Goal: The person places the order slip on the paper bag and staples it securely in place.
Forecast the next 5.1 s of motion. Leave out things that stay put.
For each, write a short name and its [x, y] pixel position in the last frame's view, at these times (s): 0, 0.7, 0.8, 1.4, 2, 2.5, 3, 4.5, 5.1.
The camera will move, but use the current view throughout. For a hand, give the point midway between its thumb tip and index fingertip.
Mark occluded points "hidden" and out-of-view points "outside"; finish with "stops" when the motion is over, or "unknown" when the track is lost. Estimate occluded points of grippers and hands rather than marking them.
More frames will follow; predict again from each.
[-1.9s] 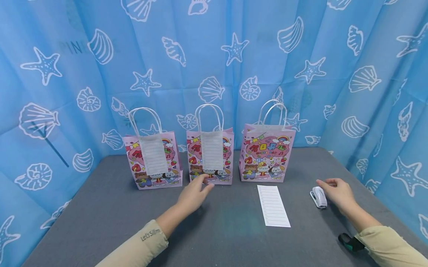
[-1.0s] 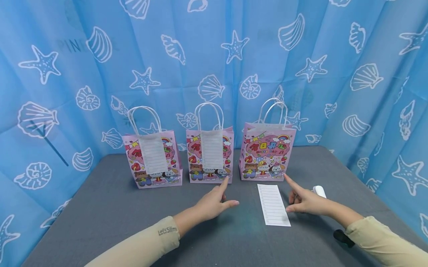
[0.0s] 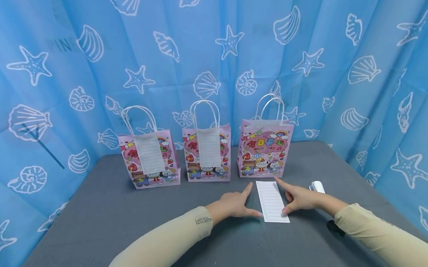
white paper order slip: [272, 201] [271, 201] [272, 201] [271, 201] [268, 196] [270, 181] [272, 162] [266, 147] [266, 147]
left hand: [261, 199] [265, 198] [265, 198] [261, 197] [263, 200] [265, 190] [264, 148] [266, 124] [264, 130]
right hand: [281, 194] [280, 198] [280, 198] [277, 200] [277, 188] [284, 169] [287, 151] [281, 125] [280, 127]

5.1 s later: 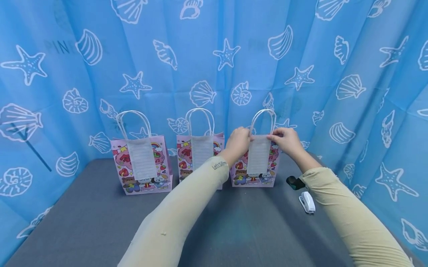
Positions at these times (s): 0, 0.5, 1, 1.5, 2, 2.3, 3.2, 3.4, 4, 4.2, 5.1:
small white stapler: [307, 202] [307, 202] [307, 202] [307, 202] [307, 202] [307, 202] [307, 203] [307, 202] [304, 202] [304, 202] [302, 179]
right hand: [273, 137] [272, 137] [273, 134] [295, 141] [312, 164] [315, 172] [313, 199] [312, 200] [309, 201] [308, 201] [303, 179]

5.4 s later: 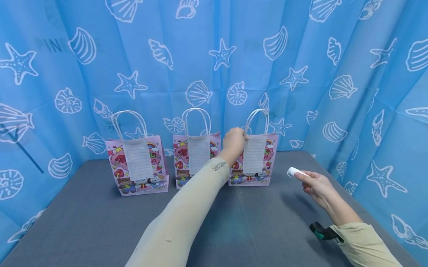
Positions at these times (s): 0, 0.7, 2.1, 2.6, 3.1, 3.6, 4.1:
small white stapler: [297, 174] [293, 165] [288, 159] [283, 145] [269, 135] [259, 133] [256, 133]
right hand: [298, 173] [297, 160] [294, 150] [283, 141] [270, 134] [261, 133] [257, 136]

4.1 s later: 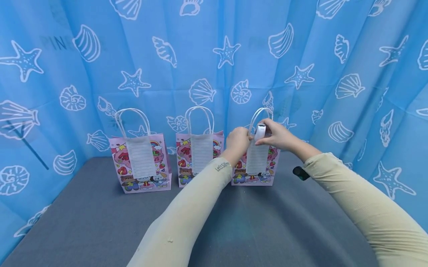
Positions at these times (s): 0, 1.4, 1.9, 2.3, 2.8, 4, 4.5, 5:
small white stapler: [260, 133] [260, 136] [273, 119] [290, 121] [298, 129] [308, 165] [306, 180] hidden
left hand: [255, 138] [256, 139] [256, 136] [253, 129] [244, 138] [181, 158] [167, 164] [161, 169]
right hand: [261, 135] [260, 138] [271, 121] [287, 121] [298, 126] [313, 161] [313, 176] unknown

